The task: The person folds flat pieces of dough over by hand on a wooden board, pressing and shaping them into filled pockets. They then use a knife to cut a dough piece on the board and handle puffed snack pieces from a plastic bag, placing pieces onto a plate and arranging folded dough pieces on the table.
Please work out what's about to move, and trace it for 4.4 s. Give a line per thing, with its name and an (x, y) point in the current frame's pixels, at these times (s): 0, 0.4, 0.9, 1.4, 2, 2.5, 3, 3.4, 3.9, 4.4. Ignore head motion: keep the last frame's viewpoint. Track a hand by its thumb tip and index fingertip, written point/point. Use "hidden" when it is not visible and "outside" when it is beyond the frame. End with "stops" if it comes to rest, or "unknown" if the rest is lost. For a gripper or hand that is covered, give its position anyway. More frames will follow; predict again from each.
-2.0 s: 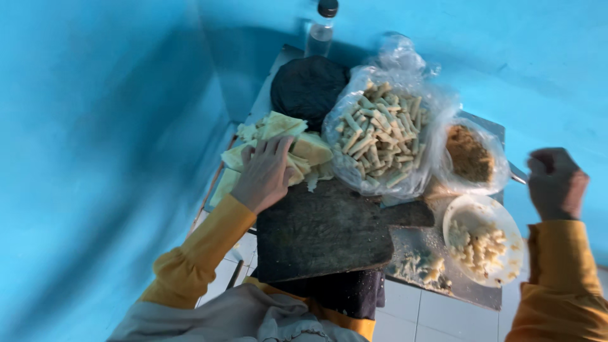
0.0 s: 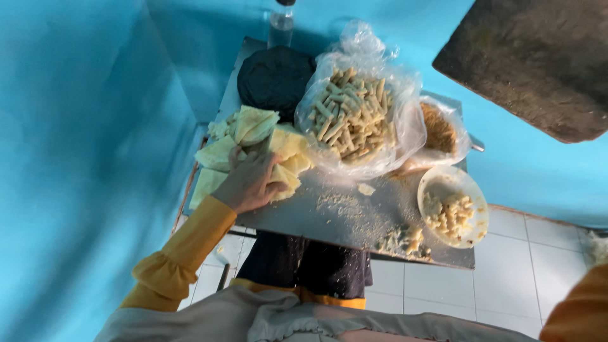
wooden cutting board: (532, 62) (493, 78) (448, 60) (467, 42) stops
large clear bag of rolled snacks: (353, 114) (353, 114) (353, 114) (355, 118) (359, 105) (355, 110) (361, 111) (360, 113) (363, 112) (374, 97)
left hand: (285, 183)/(278, 157) (280, 189)/(274, 163) (282, 177)/(266, 156) (318, 98)/(300, 97) (309, 50)/(303, 44) (316, 40)/(312, 23) (314, 34)/(318, 11) (325, 16)/(308, 12) (327, 40)/(324, 34) (326, 45)/(317, 45)
right hand: (547, 143)/(579, 109) (522, 115)/(559, 87) (466, 98)/(500, 64) (399, 88)/(413, 87) (452, 54)/(451, 45) (381, 69)/(375, 63) (389, 53)/(397, 32) (390, 53)/(395, 56) (405, 25)/(411, 25) (430, 4)/(439, 4)

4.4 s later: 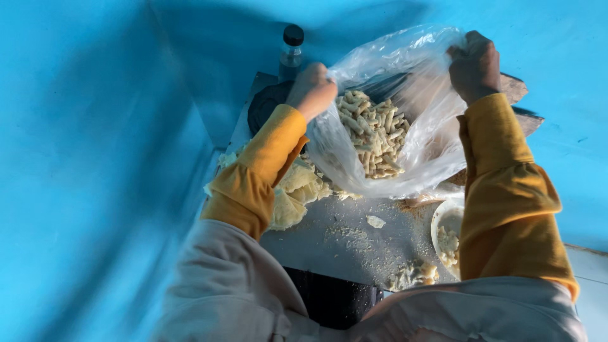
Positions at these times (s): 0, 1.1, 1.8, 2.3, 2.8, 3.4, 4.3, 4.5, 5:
large clear bag of rolled snacks: (382, 128) (380, 118) (381, 124) (372, 124) (376, 119) (363, 121) (372, 129) stops
left hand: (336, 77)/(327, 77) (310, 108)/(301, 92) (295, 104)/(307, 110) (308, 117)/(316, 124) (296, 97)/(277, 103) (377, 183)/(381, 180) (274, 208)/(271, 191) (291, 198)/(274, 183) (294, 202)/(281, 185)
right hand: (437, 36)/(447, 35) (362, 168)/(344, 142) (411, 204)/(409, 188) (450, 128)/(440, 128) (458, 115)/(459, 107) (414, 43)/(427, 25) (497, 233)/(489, 224) (415, 277)/(407, 266) (365, 260)/(364, 244)

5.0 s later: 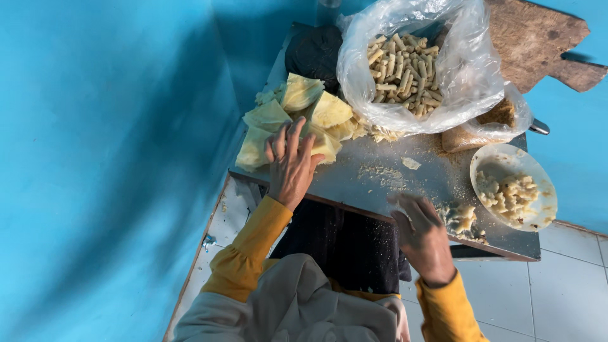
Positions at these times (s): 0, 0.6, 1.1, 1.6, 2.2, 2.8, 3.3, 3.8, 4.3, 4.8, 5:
thin stack of triangular dough sheets: hidden (323, 154) (449, 152) (405, 178) (356, 194) (361, 196) (353, 191) (317, 169) stops
single dough wrapper: hidden hidden hidden hidden hidden hidden (403, 197) (388, 198) stops
left hand: (322, 158)/(310, 138) (317, 162)/(304, 137) (326, 170)/(329, 160) (326, 169)/(330, 160) (347, 188)/(354, 191) (353, 198)/(361, 198) (350, 186)/(336, 176) (361, 212)/(365, 194) (364, 223)/(369, 209) stops
right hand: (394, 213)/(393, 196) (336, 152)/(339, 144) (443, 167)/(452, 159) (421, 168)/(424, 158) (373, 192)/(377, 165) (378, 205)/(379, 199) (420, 203)/(419, 193) (422, 216)/(413, 202) (478, 264)/(465, 235) (444, 226)/(420, 209) (393, 219)/(387, 186)

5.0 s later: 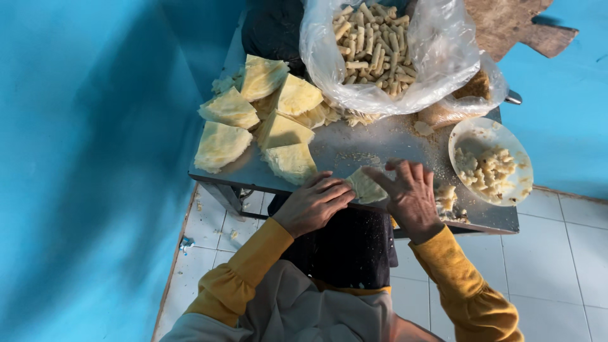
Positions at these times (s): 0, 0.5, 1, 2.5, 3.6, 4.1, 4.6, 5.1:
large clear bag of rolled snacks: (382, 48) (382, 48) (371, 39) (375, 53) stops
small clear bag of brown filling: (472, 90) (472, 90) (472, 90) (472, 90) (450, 104) (447, 105) (444, 108) (434, 107)
left hand: (344, 207)/(353, 195) (346, 206)/(354, 194) (340, 208)/(349, 196) (393, 164)/(406, 148) (408, 137)/(402, 133) (422, 115)/(407, 95) (408, 117)/(402, 87) (354, 161)/(361, 145)
right hand: (374, 203)/(366, 170) (394, 189)/(380, 174) (393, 91)/(436, 40) (536, 183)/(577, 164) (523, 188)/(564, 170) (447, 72)/(483, 33) (462, 90)/(501, 46) (435, 106)/(445, 61)

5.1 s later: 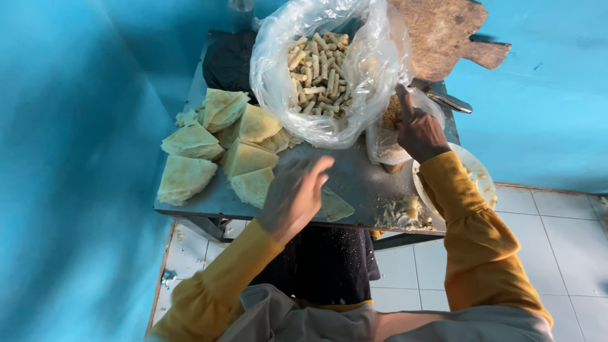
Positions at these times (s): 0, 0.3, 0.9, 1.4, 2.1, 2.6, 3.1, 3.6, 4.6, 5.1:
single dough wrapper: (335, 205) (337, 204) (331, 203) (341, 200) (343, 200) (341, 198) (339, 199) (340, 192) (340, 195) (340, 197)
left hand: (324, 179)/(329, 163) (308, 217)/(317, 204) (319, 220)/(320, 213) (318, 209)/(316, 199) (322, 213)/(333, 196) (333, 214)/(335, 206) (327, 204)/(333, 195) (329, 208)/(333, 196) (329, 201)/(330, 196) (329, 209)/(331, 200)
right hand: (399, 120)/(401, 78) (409, 116)/(422, 81) (354, 210)/(343, 193) (365, 204)/(367, 174) (358, 202)/(356, 171) (353, 207)/(346, 183) (343, 202)/(339, 171) (347, 206)/(342, 175) stops

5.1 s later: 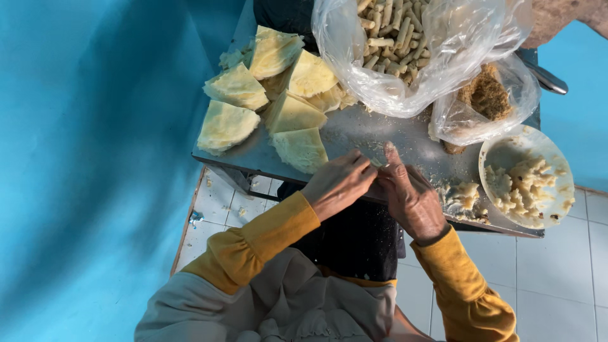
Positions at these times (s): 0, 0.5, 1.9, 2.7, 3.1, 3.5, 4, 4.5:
thin stack of triangular dough sheets: (300, 150) (300, 150) (300, 150) (311, 150) (314, 150) (320, 152) (317, 149) (298, 144)
single dough wrapper: (378, 170) (377, 170) (372, 173) (381, 162) (432, 34) hidden hidden hidden
single dough wrapper: hidden hidden hidden hidden hidden hidden (417, 122) (369, 176)
left hand: (364, 181)/(367, 172) (363, 180)/(365, 170) (344, 177)/(346, 153) (295, 164)/(303, 143) (305, 153)/(306, 145) (312, 148)/(316, 131) (315, 161)/(321, 144) (350, 197)/(352, 183)
right hand: (386, 179)/(388, 146) (387, 179)/(393, 141) (401, 175)/(390, 138) (393, 167)/(392, 135) (446, 60)/(439, 28) (336, 140)/(355, 98) (411, 144)/(426, 115) (472, 207)/(455, 186)

